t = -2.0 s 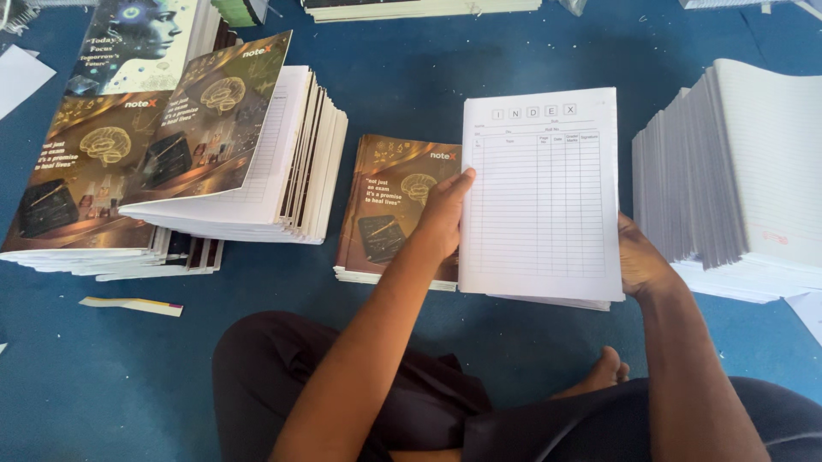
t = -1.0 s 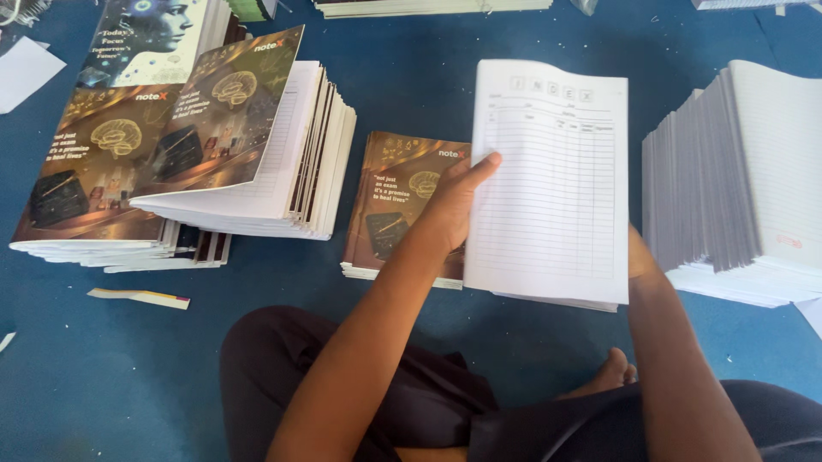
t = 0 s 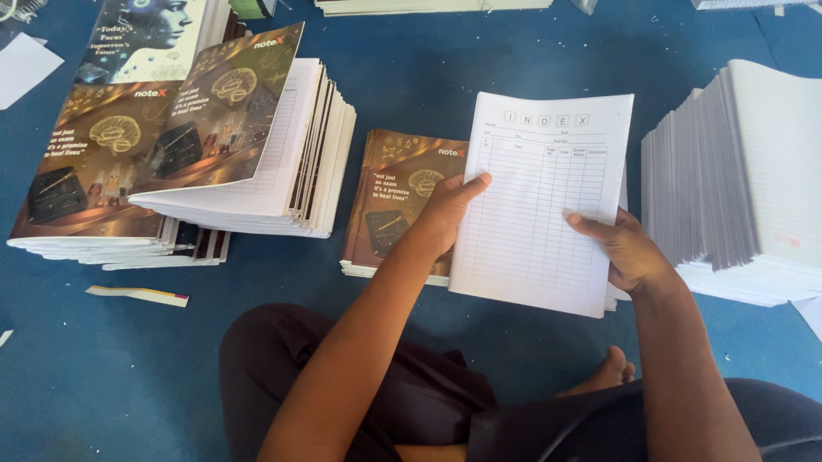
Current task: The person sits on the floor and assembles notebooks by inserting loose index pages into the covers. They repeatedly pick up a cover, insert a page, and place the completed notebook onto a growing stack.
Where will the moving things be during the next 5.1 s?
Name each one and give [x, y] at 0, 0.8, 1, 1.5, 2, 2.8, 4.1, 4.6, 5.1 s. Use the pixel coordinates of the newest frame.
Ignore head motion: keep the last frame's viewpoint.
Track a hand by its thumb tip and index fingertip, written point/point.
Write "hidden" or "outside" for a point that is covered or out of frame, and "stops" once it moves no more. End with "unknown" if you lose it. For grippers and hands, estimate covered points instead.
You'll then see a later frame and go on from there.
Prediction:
white index page bundle: [542, 201] [565, 209] [566, 211] [564, 212] [517, 222] [511, 222] [480, 229] stops
brown noteX cover: [410, 201] [412, 207] [411, 210] [411, 198] [420, 192] [438, 205] [474, 227] [480, 221] [483, 217]
left hand: [488, 176]/[498, 181] [414, 286]/[423, 259] [414, 284]/[421, 265] [407, 233]/[402, 231] [439, 238]/[433, 231] [395, 216]/[381, 205] [415, 214]/[407, 182] [421, 214]/[416, 183] [425, 212]/[417, 182]
right hand: [566, 218]/[570, 203] [590, 220]/[598, 206] [592, 222]/[598, 205] [584, 222]/[584, 204] [528, 232]/[530, 222] [521, 234]/[521, 222] [516, 244]/[510, 227] [518, 246]/[516, 234] [515, 256]/[519, 236]

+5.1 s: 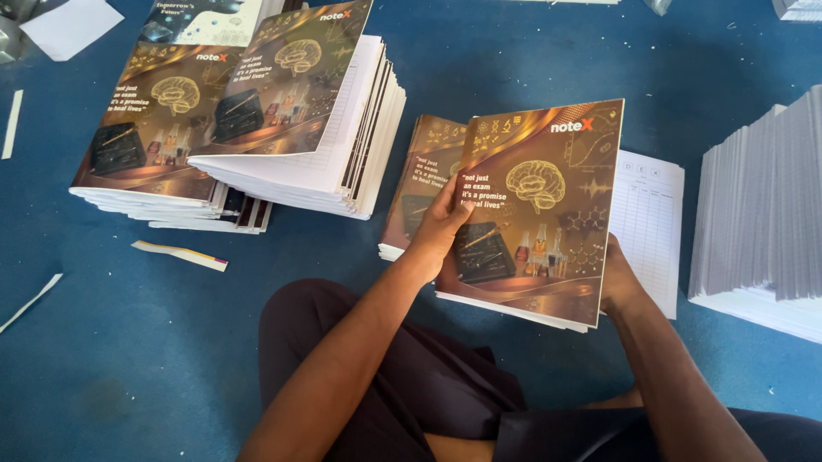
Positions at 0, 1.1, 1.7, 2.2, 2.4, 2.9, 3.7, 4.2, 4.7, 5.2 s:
white index page bundle: [529, 218] [504, 204] hidden hidden hidden hidden hidden hidden hidden hidden
brown noteX cover: [533, 212] [506, 200] [496, 108] [276, 29] [247, 44] [283, 98] [278, 95] [276, 79] stops
left hand: [475, 200]/[467, 169] [451, 189]/[457, 179] [409, 168]/[433, 176] [416, 179]/[435, 185] [414, 180]/[430, 181] [416, 180]/[429, 183] [422, 185]/[417, 199] [429, 184]/[425, 176] [468, 196]/[470, 193] [551, 287]/[561, 259]
right hand: [558, 255]/[563, 235] [573, 218]/[555, 220] [551, 162]/[547, 139] [336, 62]/[335, 49] [301, 78]/[303, 64] [325, 127]/[325, 120] [324, 130]/[358, 114] [351, 105]/[379, 104] [526, 196]/[540, 180] [608, 280]/[651, 282]

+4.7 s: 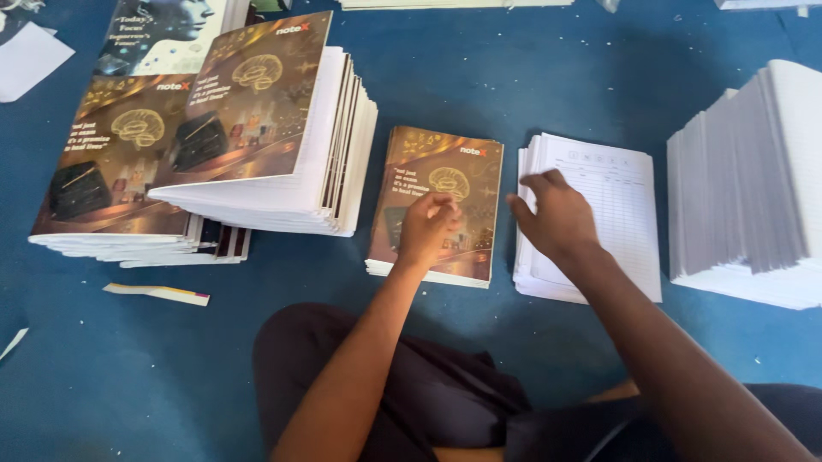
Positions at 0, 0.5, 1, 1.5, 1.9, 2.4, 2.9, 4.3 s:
brown noteX cover: [435, 203] [435, 203] [435, 203] [435, 203] [435, 203] [435, 203] [435, 203] [453, 206]
left hand: [456, 205]/[457, 202] [545, 287]/[552, 258] [545, 300]/[550, 270] [545, 301]/[550, 269] [546, 302]/[551, 270] [547, 301]/[551, 271] [540, 283]/[546, 250] [468, 245]/[459, 222]
right hand: [513, 201]/[524, 183] [598, 274]/[637, 272] [592, 283]/[658, 268] [590, 282]/[656, 264] [594, 282]/[652, 259] [594, 282]/[632, 255] [595, 282]/[612, 255] [584, 265]/[591, 237]

